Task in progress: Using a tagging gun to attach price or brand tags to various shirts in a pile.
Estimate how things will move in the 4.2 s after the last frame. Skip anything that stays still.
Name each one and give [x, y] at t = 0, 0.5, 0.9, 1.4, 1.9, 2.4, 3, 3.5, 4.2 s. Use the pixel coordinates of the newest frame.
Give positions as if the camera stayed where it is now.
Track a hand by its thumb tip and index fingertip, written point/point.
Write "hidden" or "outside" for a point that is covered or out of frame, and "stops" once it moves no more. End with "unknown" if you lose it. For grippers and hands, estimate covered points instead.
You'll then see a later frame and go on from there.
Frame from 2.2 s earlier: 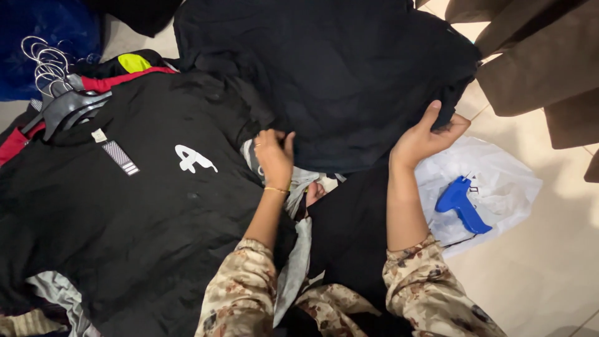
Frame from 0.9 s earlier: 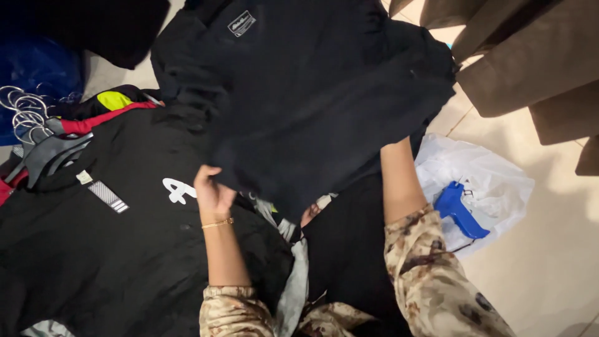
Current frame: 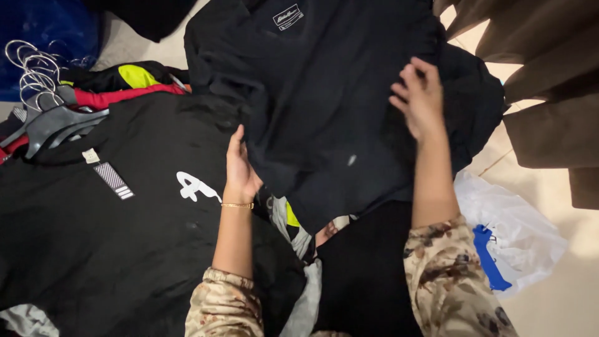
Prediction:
dark navy V-neck shirt on a hanger: [318, 108] [317, 114] [327, 135] [318, 165] [317, 171] [317, 190] [310, 191] [341, 254] [360, 283]
left hand: [241, 129]/[270, 126] [251, 115]/[268, 121] [236, 157]/[222, 161] [224, 213]/[233, 213] [212, 174]/[206, 180] [236, 212]/[234, 209] [220, 229]/[224, 228] [239, 267]/[225, 255] [316, 251]/[309, 244]
right hand: [409, 70]/[412, 61] [381, 88]/[394, 61] [469, 89]/[455, 80] [441, 124]/[413, 140] [409, 139]/[415, 123] [376, 126]/[374, 119] [377, 140]/[384, 128] [406, 218]/[410, 201] [419, 259]/[420, 244]

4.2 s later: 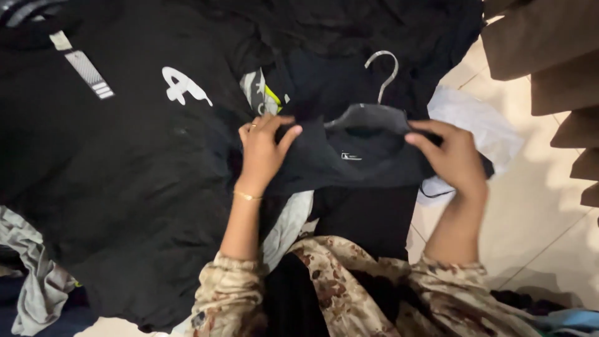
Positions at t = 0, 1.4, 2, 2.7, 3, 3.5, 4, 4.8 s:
dark navy V-neck shirt on a hanger: [346, 164] [356, 166] [357, 167] [347, 162] [343, 162] [339, 162] [360, 161] [342, 134]
left hand: [302, 132]/[294, 125] [354, 168]/[355, 137] [350, 168]/[337, 154] [291, 125]/[296, 128] [288, 123]/[299, 131] [291, 130]/[298, 135] [296, 139]/[300, 140] [305, 155]/[307, 147]
right hand: [408, 140]/[410, 127] [384, 125]/[386, 126] [394, 158]/[398, 152] [377, 153]/[375, 150] [379, 151]/[371, 148] [362, 155]/[353, 154] [306, 142]/[302, 133] [331, 151]/[326, 147]

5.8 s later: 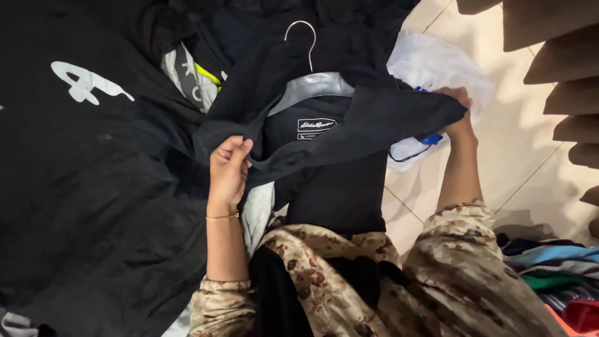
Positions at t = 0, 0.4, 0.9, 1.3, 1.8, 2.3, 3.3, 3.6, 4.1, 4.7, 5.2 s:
dark navy V-neck shirt on a hanger: [309, 139] [309, 139] [312, 134] [317, 138] [317, 137] [315, 144] [302, 127] [321, 136] stops
black and white striped tag: hidden hidden hidden hidden hidden [492, 143] [295, 145] [291, 147] [287, 148] [289, 153] [293, 167]
white plastic bag: [438, 80] [434, 78] [458, 75] [454, 102] [448, 145] stops
left hand: [248, 142]/[250, 145] [249, 143]/[252, 144] [251, 141]/[253, 142] [252, 145]/[254, 145] [254, 145]/[255, 144] [260, 149]/[261, 145] [264, 144]/[265, 144] [265, 144]/[264, 146] [247, 124]/[247, 120] [252, 138]/[260, 135] [258, 145]/[263, 143]
right hand: [447, 106]/[451, 97] [427, 96]/[439, 78] [452, 82]/[483, 66] [460, 117]/[468, 125] [464, 158]/[481, 151] [482, 151]/[492, 135] [269, 133]/[269, 129] [266, 135]/[268, 129] [263, 132]/[257, 121] [269, 132]/[269, 127] [266, 141]/[267, 140]

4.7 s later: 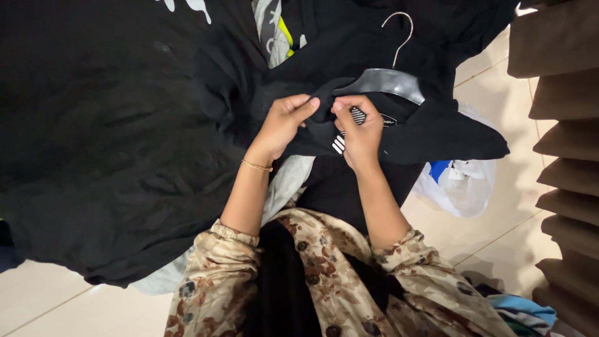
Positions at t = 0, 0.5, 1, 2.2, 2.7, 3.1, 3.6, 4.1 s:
dark navy V-neck shirt on a hanger: [386, 129] [385, 129] [382, 127] [381, 126] [380, 125] [368, 111] [367, 109] [380, 119]
black and white striped tag: [346, 131] [346, 145] [342, 144] [340, 139] [341, 144] [346, 148] [344, 144] [331, 127]
left hand: [316, 103]/[322, 104] [323, 112]/[327, 111] [318, 111]/[318, 103] [332, 108]/[332, 105] [321, 101]/[324, 103] [317, 102]/[319, 101] [318, 103]/[320, 101] [319, 106]/[319, 102]
right hand: [336, 103]/[337, 98] [332, 111]/[329, 111] [330, 110]/[329, 111] [336, 106]/[337, 105] [335, 128]/[340, 100] [345, 136]/[352, 113] [350, 125]/[349, 118] [329, 114]/[330, 104]

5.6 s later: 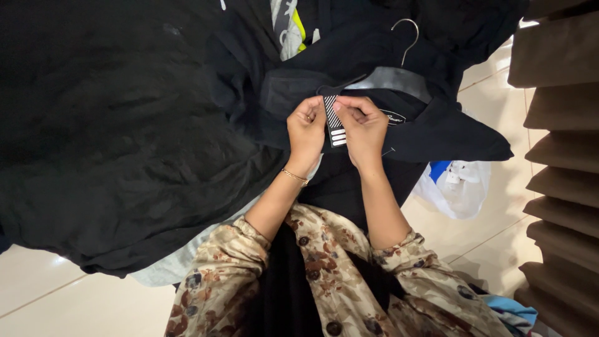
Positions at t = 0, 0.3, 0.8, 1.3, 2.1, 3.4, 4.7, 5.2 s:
dark navy V-neck shirt on a hanger: [388, 122] [388, 122] [388, 123] [391, 124] [375, 130] [370, 124] stops
blue tagging gun: [438, 169] [438, 169] [438, 169] [438, 169] [438, 169] [472, 183] [430, 200] [467, 197]
white plastic bag: [456, 184] [456, 184] [456, 184] [456, 184] [456, 184] [456, 184] [506, 184] [519, 185]
right hand: [333, 106]/[338, 98] [334, 105]/[338, 97] [332, 107]/[337, 99] [332, 108]/[336, 100] [466, 181]/[461, 186] [420, 173]/[465, 175] [392, 209]/[423, 189] [428, 198]/[458, 190]

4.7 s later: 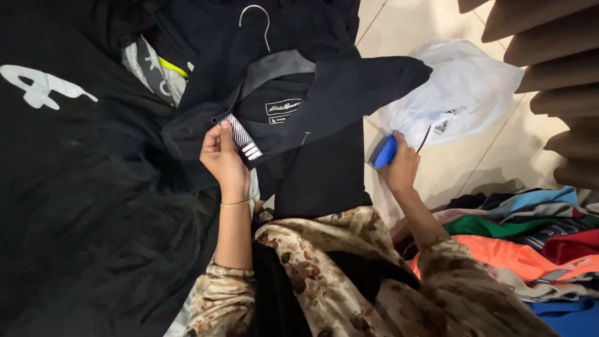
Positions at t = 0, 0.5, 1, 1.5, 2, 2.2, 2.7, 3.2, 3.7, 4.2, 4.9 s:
dark navy V-neck shirt on a hanger: [285, 120] [284, 118] [285, 119] [299, 115] [288, 106] [290, 111] [291, 117] [293, 118] [312, 108] [313, 109] [306, 112]
blue tagging gun: [384, 152] [413, 131] [384, 145] [447, 139] [403, 137] [409, 135] [489, 135] [401, 159] [231, 161] [232, 158] [227, 158]
white plastic bag: [451, 94] [451, 94] [436, 116] [406, 136] [375, 154] stops
left hand: [224, 124]/[227, 127] [224, 125]/[227, 127] [226, 125]/[228, 126] [235, 126]/[237, 124] [230, 119]/[233, 117] [229, 120]/[235, 119] [230, 123]/[236, 120] [230, 123]/[236, 120] [233, 119]/[235, 117] stops
right hand: [380, 168]/[394, 134] [405, 140]/[428, 116] [377, 153]/[400, 127] [441, 136]/[468, 122] [400, 128]/[432, 108] [408, 129]/[435, 109] [481, 122]/[492, 114] [441, 128]/[434, 85] [267, 132]/[263, 137] [266, 130]/[264, 134] [258, 134]/[260, 136]

